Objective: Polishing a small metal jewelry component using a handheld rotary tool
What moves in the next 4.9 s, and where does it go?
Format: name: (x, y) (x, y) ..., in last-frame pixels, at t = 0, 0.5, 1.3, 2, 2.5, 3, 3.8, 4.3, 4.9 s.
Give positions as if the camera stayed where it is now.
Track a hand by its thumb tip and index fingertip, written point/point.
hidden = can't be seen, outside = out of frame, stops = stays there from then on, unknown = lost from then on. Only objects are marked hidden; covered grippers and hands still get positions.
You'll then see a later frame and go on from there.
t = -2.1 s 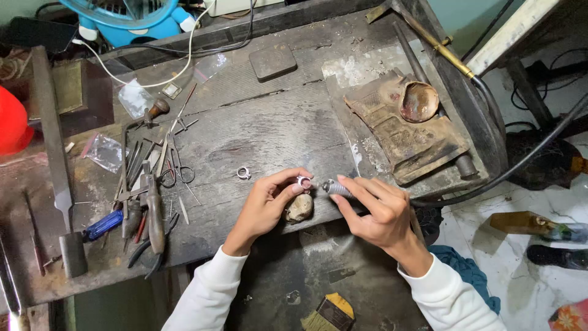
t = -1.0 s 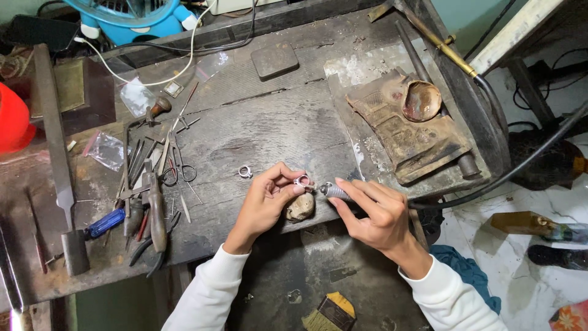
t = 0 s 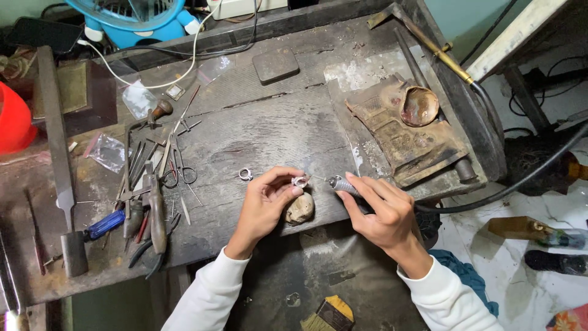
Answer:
rotary tool handpiece: (345, 185) (342, 186) (332, 193) stops
left hand: (302, 190)/(300, 172) (298, 181)/(302, 171) (302, 185)/(309, 178) (303, 186)/(310, 179) stops
right hand: (341, 188)/(344, 176) (338, 189)/(340, 177) (330, 197)/(330, 185) stops

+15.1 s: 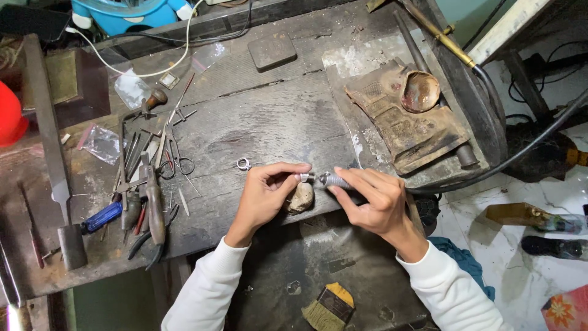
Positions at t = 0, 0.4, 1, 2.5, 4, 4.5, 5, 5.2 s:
rotary tool handpiece: (335, 180) (336, 183) (338, 176) (326, 172) stops
left hand: (300, 177)/(307, 168) (300, 177)/(307, 169) (296, 170)/(300, 159) stops
right hand: (330, 184)/(333, 172) (330, 187)/(333, 175) (334, 180)/(338, 169) (323, 177)/(323, 164) stops

